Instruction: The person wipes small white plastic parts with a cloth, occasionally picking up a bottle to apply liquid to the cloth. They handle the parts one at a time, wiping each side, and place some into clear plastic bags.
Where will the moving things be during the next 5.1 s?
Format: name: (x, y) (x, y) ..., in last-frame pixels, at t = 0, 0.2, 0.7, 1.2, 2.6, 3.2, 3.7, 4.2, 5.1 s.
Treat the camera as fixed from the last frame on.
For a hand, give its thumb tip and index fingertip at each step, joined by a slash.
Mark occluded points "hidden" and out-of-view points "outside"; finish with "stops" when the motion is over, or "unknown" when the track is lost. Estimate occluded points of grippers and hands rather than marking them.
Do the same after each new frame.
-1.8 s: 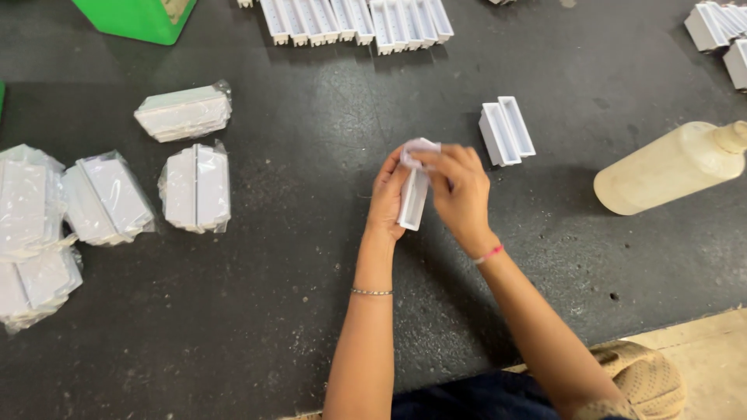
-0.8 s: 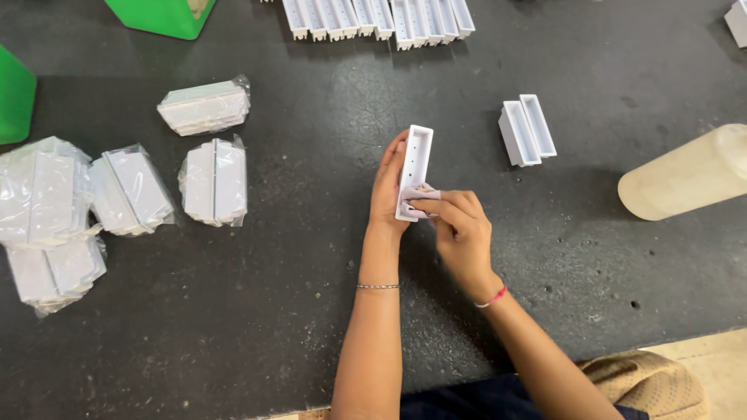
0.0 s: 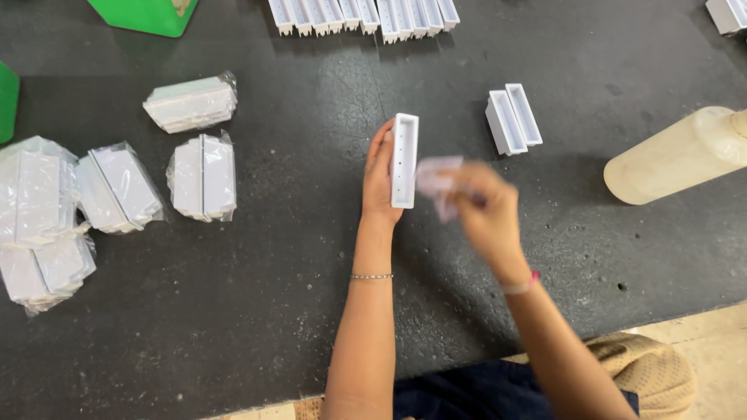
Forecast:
pale lilac cloth: (439, 183) (427, 125) (418, 239) (460, 156) (407, 230) (435, 182) (454, 169) (456, 168) (446, 143)
white rectangular plastic housing: (404, 161) (417, 171) (391, 158) (384, 162) (367, 174) (364, 171) (363, 169) (361, 161) (412, 175)
left hand: (389, 135)/(398, 122) (404, 140)/(410, 126) (371, 133)/(385, 119) (371, 138)/(391, 130) (353, 141)/(373, 117) (349, 141)/(368, 117) (347, 142)/(364, 120) (331, 141)/(371, 127) (395, 147)/(411, 136)
right hand: (449, 191)/(435, 177) (442, 145)/(426, 130) (437, 242)/(416, 236) (461, 158)/(462, 143) (416, 235)/(399, 231) (440, 187)/(436, 168) (459, 169)/(457, 149) (461, 167)/(460, 149) (450, 153)/(448, 130)

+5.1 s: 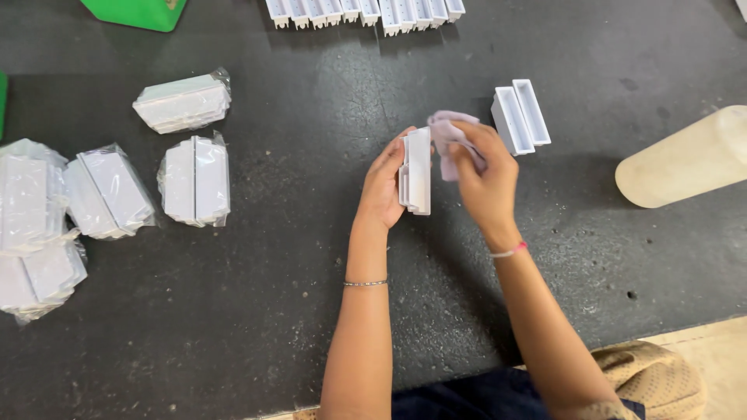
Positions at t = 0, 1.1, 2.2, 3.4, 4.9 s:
pale lilac cloth: (451, 139) (428, 213) (427, 212) (439, 154) (471, 185)
white rectangular plastic housing: (416, 170) (397, 151) (395, 153) (416, 107) (386, 60)
white rectangular plastic housing: (511, 120) (511, 120) (511, 120) (511, 120) (458, 136)
left hand: (398, 142)/(415, 130) (363, 134)/(377, 107) (367, 138)/(377, 109) (379, 147)/(363, 129) (419, 147)/(420, 136)
right hand: (455, 149)/(453, 126) (430, 205)/(423, 179) (428, 206)/(428, 183) (441, 147)/(445, 124) (477, 177)/(474, 166)

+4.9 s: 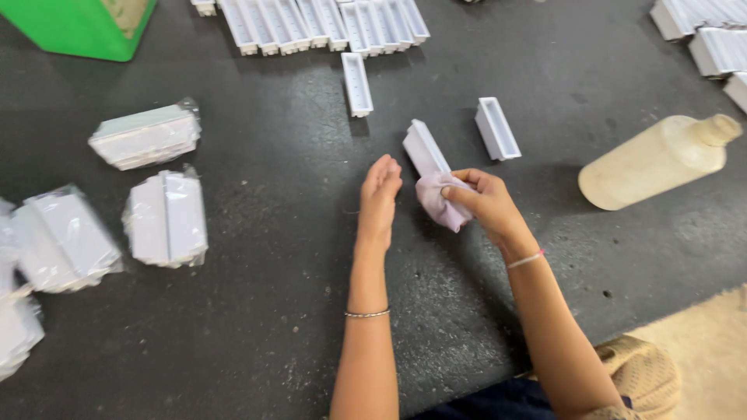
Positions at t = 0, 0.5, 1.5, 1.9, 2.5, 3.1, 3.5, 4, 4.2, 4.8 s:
pale lilac cloth: (442, 199) (401, 253) (448, 175) (401, 190) (373, 219) (395, 203) (353, 230) (373, 208) (349, 261) (376, 246)
white rectangular plastic housing: (427, 154) (376, 185) (395, 199) (398, 203) (379, 193) (333, 186) (348, 183) (377, 196) (329, 185) (332, 185)
left hand: (390, 165)/(389, 155) (356, 162)/(373, 153) (378, 168)/(392, 156) (389, 176)/(398, 167) (358, 163)/(369, 153) (310, 158)/(320, 141) (324, 157)/(340, 145) (356, 165)/(372, 154) (305, 163)/(319, 150) (297, 161)/(322, 155)
right hand: (447, 191)/(444, 180) (409, 239)/(391, 219) (452, 180)/(457, 151) (415, 199)/(415, 174) (400, 229)/(374, 217) (417, 217)/(398, 202) (373, 247)/(358, 230) (398, 227)/(383, 210) (376, 262)/(351, 255) (400, 250)/(375, 237)

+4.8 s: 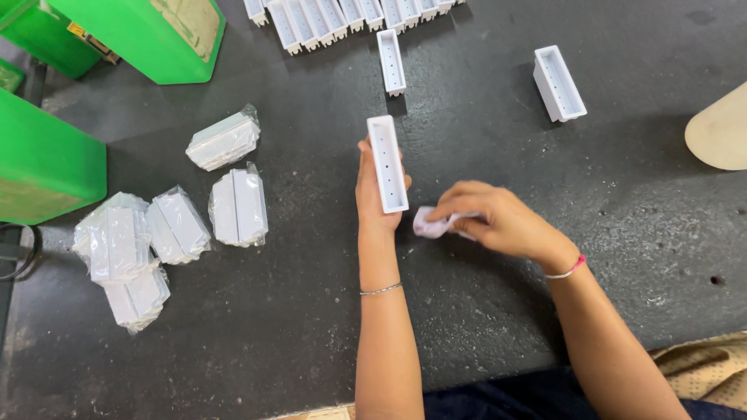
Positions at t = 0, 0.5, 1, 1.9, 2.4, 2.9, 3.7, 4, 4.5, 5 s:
pale lilac cloth: (435, 223) (493, 153) (471, 146) (395, 241) (483, 162) (510, 145) (447, 141) (455, 134) (497, 223) (497, 175)
white rectangular plastic housing: (388, 165) (425, 172) (450, 187) (387, 174) (398, 178) (416, 157) (451, 157) (459, 161) (445, 143) (456, 132)
left hand: (358, 144)/(383, 135) (409, 151)/(432, 134) (433, 156)/(453, 137) (370, 148)/(384, 122) (373, 148)/(395, 120) (403, 141)/(421, 133) (434, 140)/(448, 120) (442, 140)/(454, 120) (428, 130)/(446, 108) (440, 130)/(450, 114)
right hand: (461, 226)/(433, 214) (505, 150)/(497, 131) (473, 165)/(476, 132) (422, 242)/(395, 236) (488, 164)/(483, 143) (514, 142)/(513, 122) (464, 164)/(447, 142) (470, 155)/(451, 134) (508, 223)/(492, 202) (498, 165)/(494, 147)

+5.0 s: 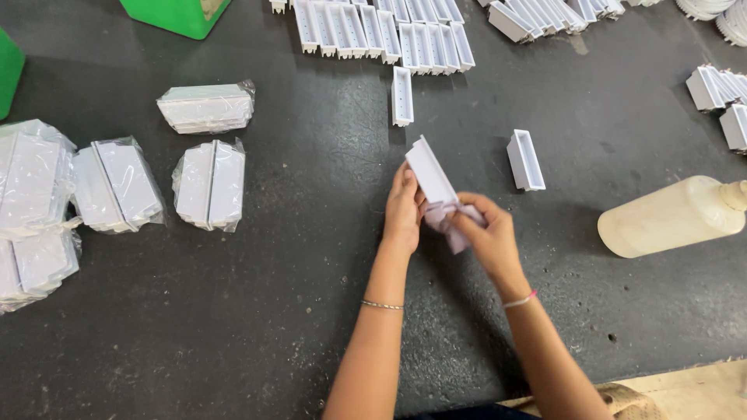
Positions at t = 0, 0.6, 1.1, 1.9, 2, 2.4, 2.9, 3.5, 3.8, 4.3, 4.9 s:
pale lilac cloth: (449, 223) (430, 135) (539, 139) (458, 202) (450, 211) outside (700, 177) (718, 177) outside outside (591, 165)
white rectangular plastic housing: (432, 175) (422, 98) stops
white rectangular plastic housing: (525, 161) (525, 161) (532, 164) (438, 183) (437, 185) (408, 193) (406, 193) (407, 189) (402, 187) (404, 189) (413, 196)
translucent cream plastic bottle: (670, 217) (670, 217) (670, 217) (670, 217) (670, 217) (670, 217) (739, 220) (728, 222) outside outside (720, 204)
left hand: (408, 170)/(416, 158) (398, 169)/(406, 159) (389, 167)/(401, 160) (426, 175)/(424, 164) (419, 177)/(420, 166) (377, 172)/(386, 165) (373, 172)/(382, 164) (377, 168)/(386, 160) (371, 169)/(384, 162) (374, 166)/(388, 162) (385, 170)/(396, 166)
right hand: (453, 214)/(452, 198) (437, 135)/(431, 118) (534, 146)/(531, 136) (449, 207)/(457, 185) (444, 218)/(449, 195) outside (711, 181)/(703, 174) (710, 171)/(727, 173) outside outside (645, 147)/(586, 149)

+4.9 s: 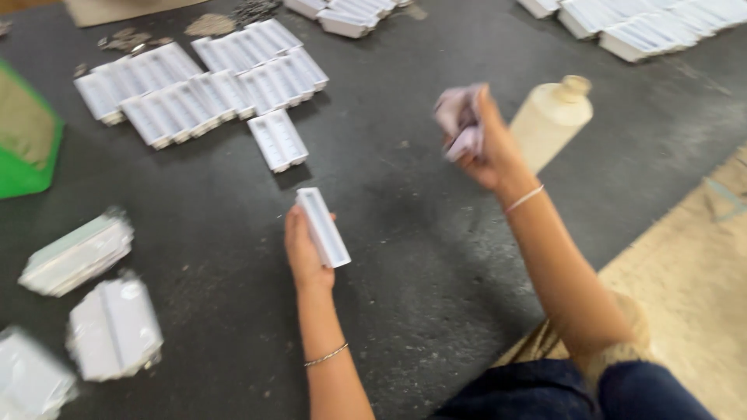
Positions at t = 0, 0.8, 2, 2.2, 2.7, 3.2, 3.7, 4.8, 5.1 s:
pale lilac cloth: (460, 120) (358, 217) (352, 238) (354, 221) (358, 202) (294, 263) (339, 194) (321, 211) (328, 203)
white rectangular plastic housing: (323, 228) (318, 238) (310, 250) (314, 246) (331, 248) (296, 240) (346, 246) (324, 244) (338, 253)
left hand: (296, 211)/(306, 201) (292, 216)/(315, 208) (291, 219)/(319, 223) (294, 218)/(318, 221) (312, 219)/(324, 207) (267, 225)/(279, 211) (320, 218)/(331, 204) (296, 220)/(309, 204) (313, 224)/(324, 209)
right hand: (490, 87)/(450, 108) (368, 199)/(351, 202) (347, 229)/(334, 219) (352, 214)/(346, 207) (358, 203)/(350, 184) (315, 275)/(290, 267) (351, 219)/(333, 207) (342, 233)/(322, 223) (348, 225)/(328, 217)

